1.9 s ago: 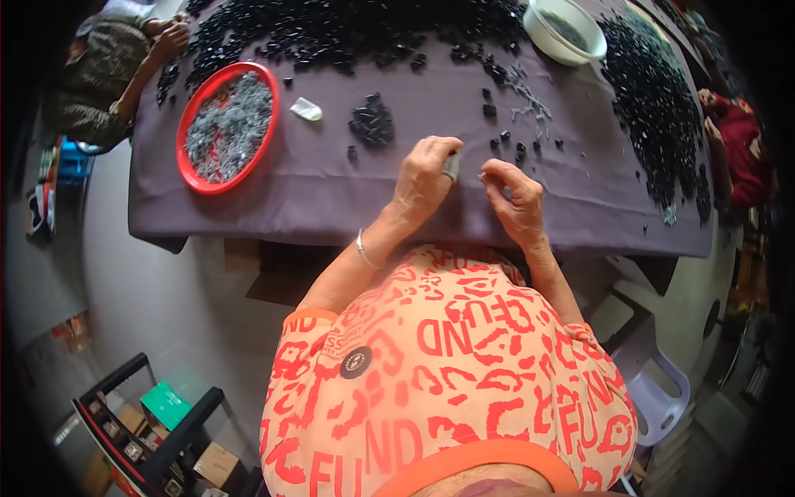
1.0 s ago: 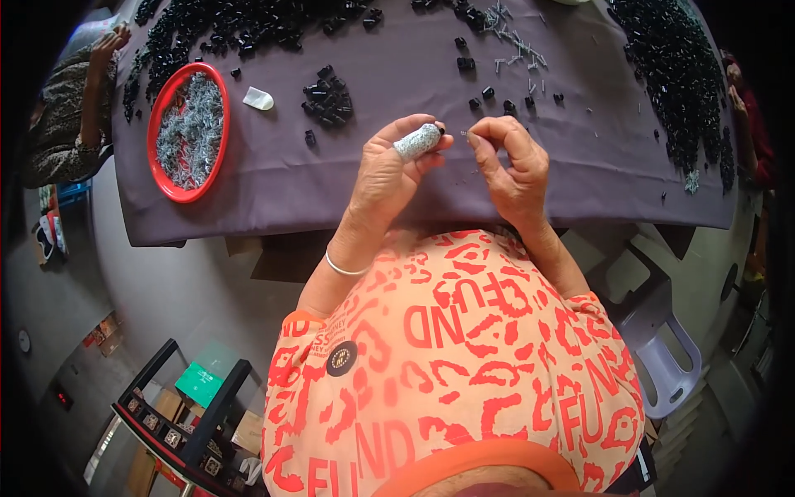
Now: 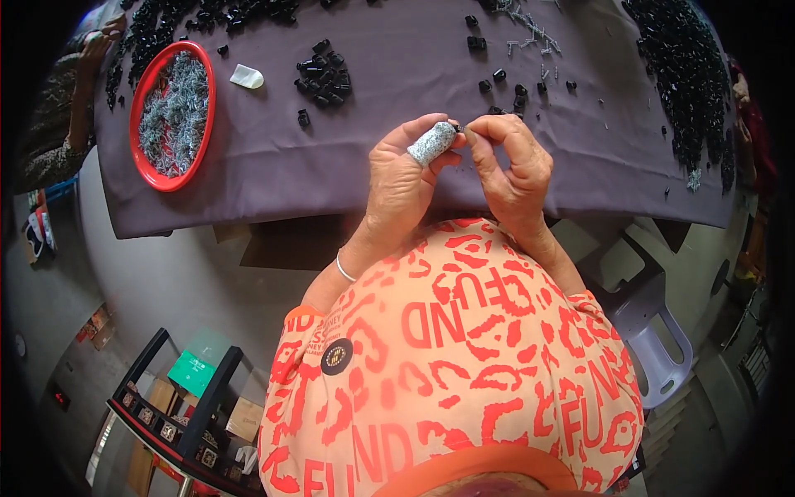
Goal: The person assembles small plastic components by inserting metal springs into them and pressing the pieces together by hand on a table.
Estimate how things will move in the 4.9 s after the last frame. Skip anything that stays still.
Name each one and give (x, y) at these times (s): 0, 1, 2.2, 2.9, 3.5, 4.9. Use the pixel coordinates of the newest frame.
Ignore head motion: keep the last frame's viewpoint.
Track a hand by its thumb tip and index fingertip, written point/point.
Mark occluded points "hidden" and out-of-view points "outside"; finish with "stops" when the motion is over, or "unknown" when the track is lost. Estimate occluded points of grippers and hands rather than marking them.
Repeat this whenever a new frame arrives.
small black plastic piece: (455, 127) (448, 138) (442, 130) (442, 127) (441, 125) (452, 145)
black plastic cap: hidden hidden hidden (492, 109) hidden (464, 143)
right hand: (473, 134)/(477, 128) (460, 139)/(461, 135) (498, 100)/(498, 87) (493, 117)/(490, 93) (499, 120)/(497, 104) (472, 152)/(471, 139)

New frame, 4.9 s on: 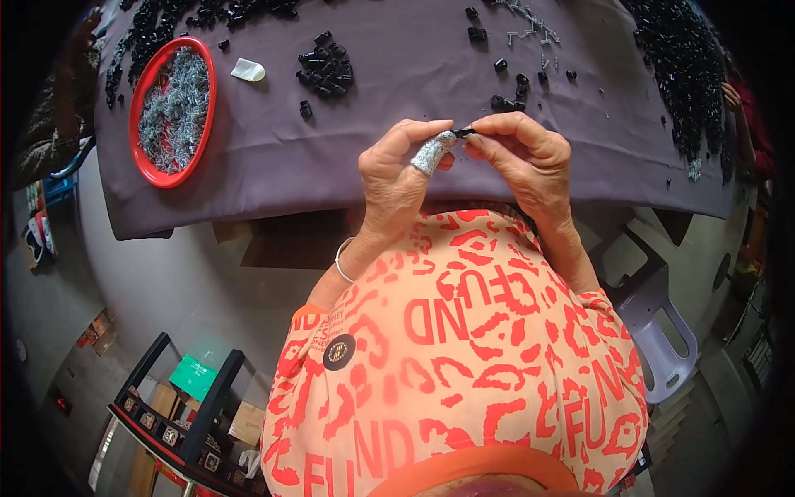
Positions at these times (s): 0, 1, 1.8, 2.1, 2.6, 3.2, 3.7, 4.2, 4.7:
black plastic cap: (467, 132) (455, 123) (452, 119) hidden hidden hidden hidden hidden hidden
handful of black plastic pieces: hidden hidden hidden hidden hidden outside (427, 47) (458, 65) (457, 59)
left hand: (443, 143)/(447, 124) (435, 133)/(438, 117) (435, 123)/(440, 110) (462, 114)/(457, 115) (449, 131)/(447, 129) (455, 121)/(458, 119) (405, 110)/(402, 96) (343, 85)/(347, 62) (388, 26)/(398, 6)
right hand: (476, 140)/(475, 127) (465, 132)/(460, 119) (464, 123)/(460, 104) (467, 127)/(461, 101) (414, 132)/(399, 93) outside (441, 63)/(425, 36) (491, 91)/(491, 76) (553, 66)/(553, 56)

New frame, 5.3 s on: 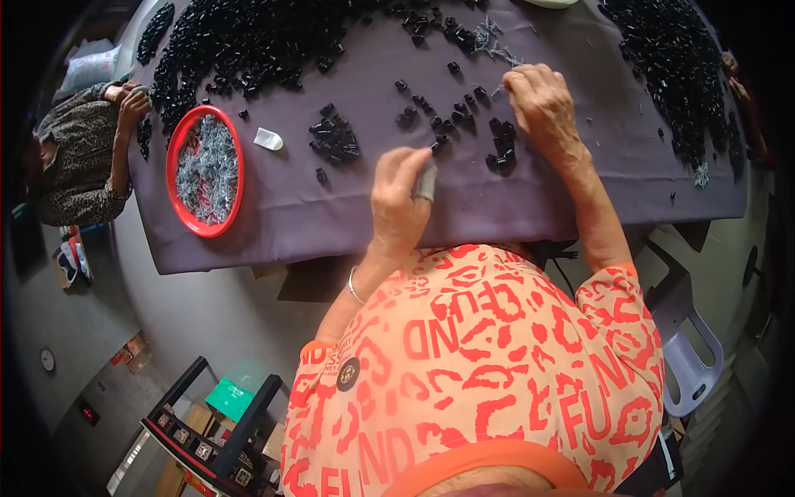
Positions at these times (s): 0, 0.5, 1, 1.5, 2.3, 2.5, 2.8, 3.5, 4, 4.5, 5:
small black plastic piece: hidden hidden hidden (421, 149) (432, 171) (431, 174) (432, 180) (432, 184) (418, 177) stops
thin grey spring: hidden (524, 125) (522, 131) (481, 148) (439, 173) (437, 175) (434, 175) (427, 175) stops
left hand: (424, 173)/(424, 151) (415, 150)/(407, 129) (410, 140)/(407, 125) (418, 156)/(418, 146) (428, 181)/(430, 165) (425, 185)/(427, 167) (423, 190)/(426, 176) (425, 191)/(430, 180) (408, 183)/(413, 171) stops
right hand: (511, 88)/(509, 80) (527, 125)/(526, 119) (528, 133)/(528, 129) (492, 151)/(490, 145) (452, 175)/(450, 168) (451, 176)/(447, 169) (448, 182)/(444, 175) (442, 183)/(441, 180) (450, 150)/(439, 134) (456, 155)/(443, 144) (464, 170)/(453, 150)

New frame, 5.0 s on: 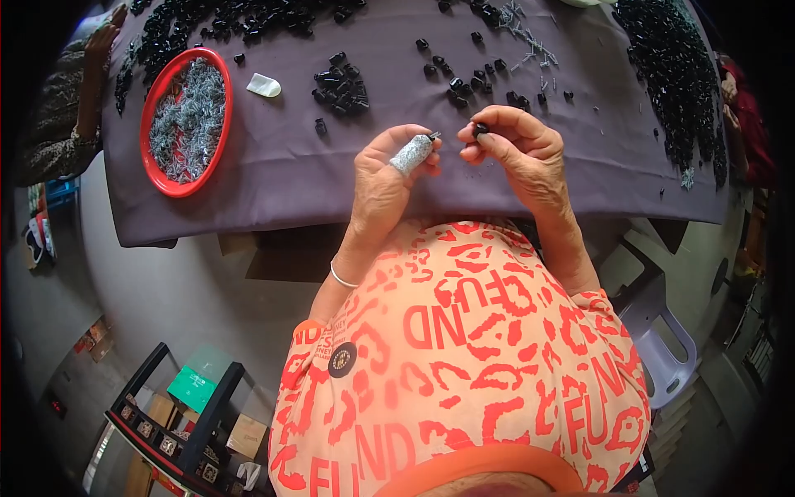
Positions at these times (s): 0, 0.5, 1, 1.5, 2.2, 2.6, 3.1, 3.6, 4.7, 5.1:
small black plastic piece: (431, 137) (446, 150) (455, 155) (457, 158) hidden hidden hidden hidden hidden hidden
thin grey spring: (437, 134) (454, 147) (465, 155) hidden hidden hidden hidden hidden hidden hidden
black plastic cap: (479, 129) (490, 137) (482, 153) (467, 157) (463, 149) (455, 148) hidden hidden hidden hidden
left hand: (419, 141)/(426, 132) (438, 156)/(442, 143) (446, 162)/(449, 149) (444, 168)/(447, 153) (453, 160)/(458, 145) (442, 150)/(444, 141) (450, 157)/(455, 146) (447, 154)/(443, 142) (417, 78)/(417, 67) (431, 100)/(427, 88)
right hand: (485, 134)/(474, 113) (494, 143)/(492, 128) (490, 157)/(485, 144) (475, 167)/(471, 151) (476, 157)/(470, 145) (463, 152)/(457, 130) (452, 167)/(446, 126) (417, 170)/(407, 129) (519, 75)/(519, 71) (528, 105)/(528, 97)

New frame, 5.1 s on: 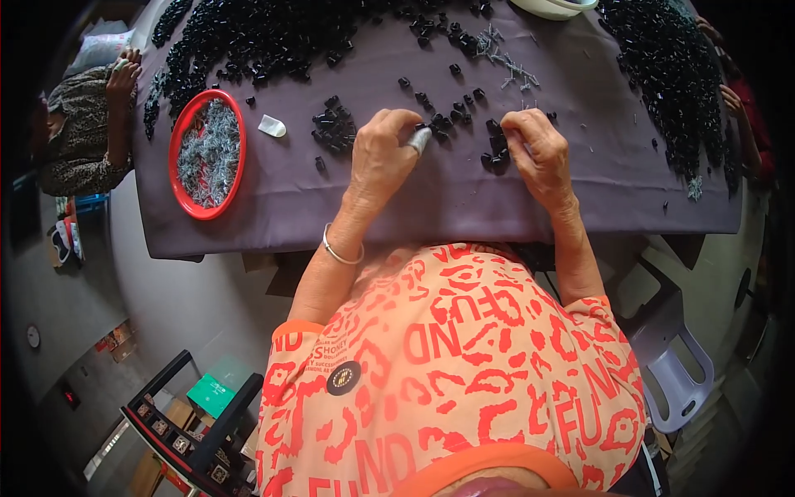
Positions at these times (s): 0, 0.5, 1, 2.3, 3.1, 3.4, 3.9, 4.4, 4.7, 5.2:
small black plastic piece: hidden hidden (432, 157) (431, 180) (418, 168) (416, 165) (423, 166) (427, 173) stops
thin grey spring: hidden (499, 140) (460, 156) (434, 181) (424, 165) (422, 163) (429, 164) (435, 171) stops
black plastic cap: hidden hidden hidden hidden (433, 125) (433, 141) (458, 145) (449, 168) stops
left hand: (418, 134)/(414, 122) (428, 98)/(417, 91) (417, 163)/(422, 148) (424, 186)/(428, 176) (403, 174)/(410, 165) (400, 170)/(407, 163) (407, 168)/(413, 161) (420, 178)/(420, 170) (422, 182)/(420, 172) unknown
right hand: (510, 130)/(508, 123) (506, 142)/(506, 136) (465, 162)/(465, 153) (441, 185)/(439, 178) (439, 131)/(436, 118) (442, 145)/(432, 128) (462, 147)/(458, 135) (451, 177)/(451, 159) (451, 180)/(452, 162) (457, 175)/(453, 163)

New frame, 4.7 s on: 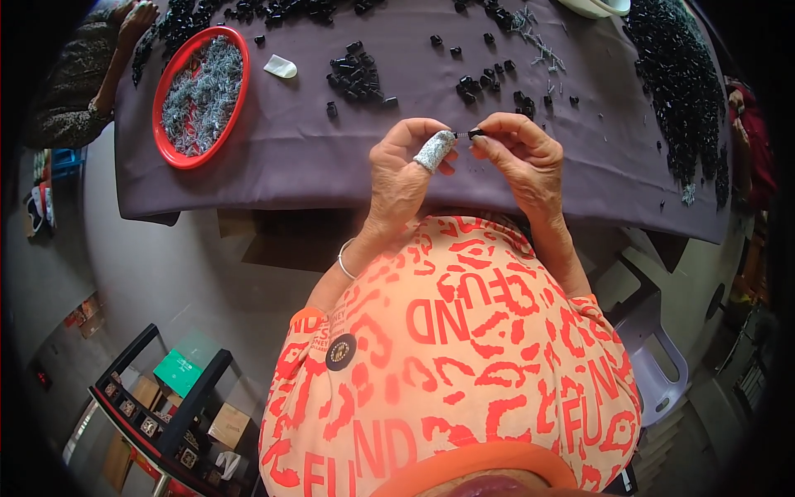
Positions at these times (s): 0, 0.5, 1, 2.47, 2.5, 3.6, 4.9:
right hand: (478, 142)/(481, 124) (486, 138)/(481, 126) (477, 148)/(479, 131) (472, 139)/(469, 127) (472, 137)/(469, 125) (433, 156)/(425, 117) (526, 104)/(525, 93)

